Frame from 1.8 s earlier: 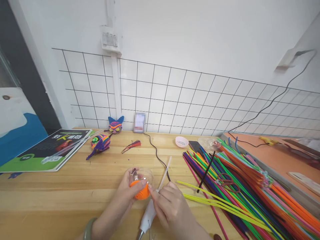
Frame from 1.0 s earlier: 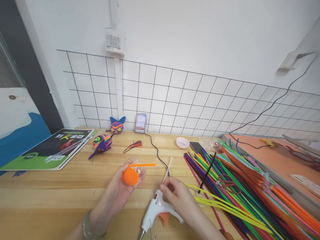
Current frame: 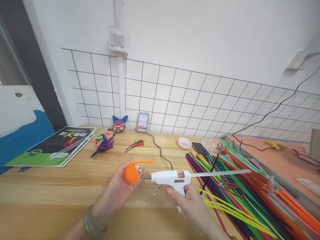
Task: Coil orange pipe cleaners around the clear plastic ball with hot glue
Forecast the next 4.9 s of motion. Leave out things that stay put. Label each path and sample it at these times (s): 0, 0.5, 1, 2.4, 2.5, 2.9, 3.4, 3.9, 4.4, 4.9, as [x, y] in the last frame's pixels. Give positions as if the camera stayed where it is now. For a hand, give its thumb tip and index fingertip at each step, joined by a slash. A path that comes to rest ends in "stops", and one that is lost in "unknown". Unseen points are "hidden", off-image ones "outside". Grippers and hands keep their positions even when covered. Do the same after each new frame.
clear plastic ball with orange coil: [134, 172] [137, 177] [138, 178] [138, 178] [138, 178] [138, 178] [138, 178] [137, 178] [132, 173] [136, 175]
coiled orange pipe cleaner: [131, 174] [134, 179] [135, 180] [135, 181] [135, 181] [136, 181] [135, 181] [135, 180] [129, 174] [132, 177]
white hot glue gun: [171, 179] [166, 188] [166, 187] [167, 188] [167, 187] [167, 188] [167, 188] [167, 188] [170, 182] [156, 206]
left hand: [132, 162]/[137, 158] [137, 166]/[141, 164] [139, 167]/[143, 166] [139, 167]/[143, 167] [139, 167]/[142, 167] [140, 168]/[143, 167] [139, 168]/[142, 168] [138, 167]/[142, 166] [132, 163]/[135, 161] [136, 165]/[139, 163]
right hand: [165, 187]/[171, 192] [163, 195]/[167, 198] [163, 194]/[165, 197] [164, 194]/[166, 197] [164, 194]/[166, 197] [164, 194]/[169, 201] [164, 194]/[168, 201] [164, 194]/[169, 202] [166, 190]/[167, 202] [160, 199]/[170, 210]

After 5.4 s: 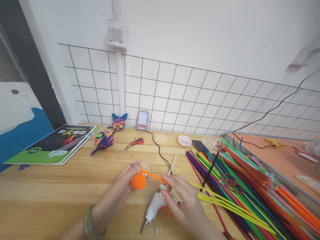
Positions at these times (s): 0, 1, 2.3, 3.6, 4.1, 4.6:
clear plastic ball with orange coil: [140, 176] [144, 178] [148, 177] [154, 181] [155, 181] [157, 180]
coiled orange pipe cleaner: [138, 181] [141, 181] [148, 180] [154, 185] [155, 183] [157, 182]
left hand: [142, 167]/[143, 164] [141, 167]/[148, 170] [141, 168]/[148, 170] [148, 172]/[154, 169] [147, 172]/[153, 165] [150, 174]/[156, 167]
right hand: [167, 190]/[161, 180] [162, 194]/[154, 190] [163, 192]/[155, 184] [161, 195]/[162, 181] [160, 193]/[164, 178] [162, 191]/[164, 176]

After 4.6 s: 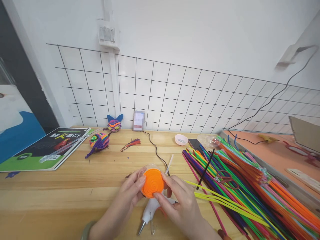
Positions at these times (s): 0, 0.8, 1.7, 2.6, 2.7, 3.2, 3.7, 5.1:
clear plastic ball with orange coil: [152, 181] [153, 179] [151, 181] [145, 188] [145, 188] [145, 187] [145, 188] [132, 173]
coiled orange pipe cleaner: [153, 183] [154, 181] [152, 182] [145, 195] [145, 195] [144, 194] [145, 193] [130, 176]
white hot glue gun: [150, 210] [150, 210] [150, 210] [150, 210] [150, 210] [150, 210] [150, 210] [162, 186]
left hand: [145, 175]/[152, 168] [150, 184]/[154, 170] [148, 179]/[153, 169] [148, 178]/[146, 169] [148, 178]/[146, 169] [146, 178]/[146, 171] [147, 177]/[150, 173] [131, 164]/[134, 162]
right hand: [157, 192]/[159, 176] [160, 189]/[160, 174] [159, 190]/[158, 176] [150, 199]/[147, 186] [151, 200]/[148, 186] [151, 200]/[150, 184] [153, 198]/[149, 185] [160, 196]/[162, 194]

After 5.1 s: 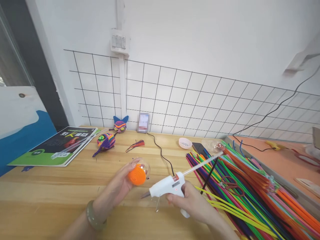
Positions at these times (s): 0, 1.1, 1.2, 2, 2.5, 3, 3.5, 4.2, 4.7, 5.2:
clear plastic ball with orange coil: [138, 173] [142, 178] [142, 178] [143, 179] [143, 178] [143, 179] [143, 179] [141, 178] [139, 174] [142, 180]
coiled orange pipe cleaner: [137, 176] [141, 183] [142, 183] [142, 183] [142, 183] [142, 184] [142, 184] [140, 182] [137, 177] [141, 183]
white hot glue gun: [168, 187] [173, 182] [174, 182] [174, 182] [174, 182] [175, 182] [175, 181] [177, 177] [162, 206] [161, 208]
left hand: [137, 164]/[140, 162] [143, 168]/[146, 166] [143, 169]/[146, 166] [144, 170]/[148, 167] [144, 169]/[148, 168] [144, 170]/[147, 168] [143, 170]/[147, 166] [140, 168]/[145, 164] [138, 164]/[141, 161] unknown
right hand: [165, 197]/[166, 196] [168, 187]/[168, 188] [169, 187]/[168, 188] [168, 186]/[166, 186] [169, 186]/[167, 186] [170, 186]/[169, 185] [170, 185]/[169, 184] [169, 182]/[169, 188] [162, 195]/[171, 215] [163, 193]/[161, 180]

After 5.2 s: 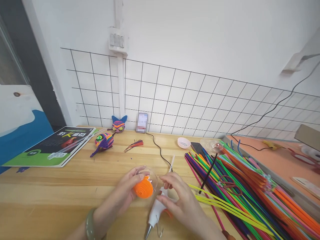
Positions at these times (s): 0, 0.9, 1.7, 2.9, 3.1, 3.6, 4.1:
clear plastic ball with orange coil: [141, 180] [148, 191] [148, 195] [148, 193] [148, 191] [143, 178] [139, 172]
coiled orange pipe cleaner: [139, 183] [147, 196] [146, 200] [147, 198] [147, 195] [142, 181] [138, 175]
right hand: [162, 193]/[160, 180] [154, 204]/[154, 182] [155, 205]/[155, 181] [155, 203]/[157, 177] [156, 200]/[160, 174] [180, 173]/[180, 161] [176, 168]/[176, 163]

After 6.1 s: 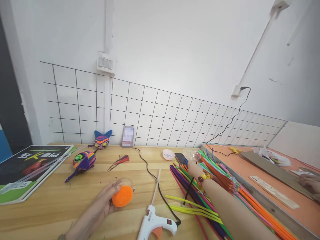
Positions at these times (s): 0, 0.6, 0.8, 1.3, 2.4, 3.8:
clear plastic ball with orange coil: [123, 193] [123, 194] [124, 193] [136, 205] [148, 218] [121, 184]
coiled orange pipe cleaner: [122, 196] [123, 197] [123, 197] [136, 209] [150, 230] [120, 187]
straight orange pipe cleaner: hidden [198, 123] [175, 149] [162, 188] [183, 207] [177, 200]
left hand: [121, 182]/[123, 180] [122, 183]/[124, 180] [121, 184]/[125, 180] [134, 193]/[136, 187] [145, 215]/[146, 194] [117, 178]/[121, 169]
right hand: [185, 167]/[186, 164] [200, 124]/[194, 121] [182, 153]/[175, 152] [160, 200]/[157, 184] outside/[150, 197] [172, 187]/[169, 187]

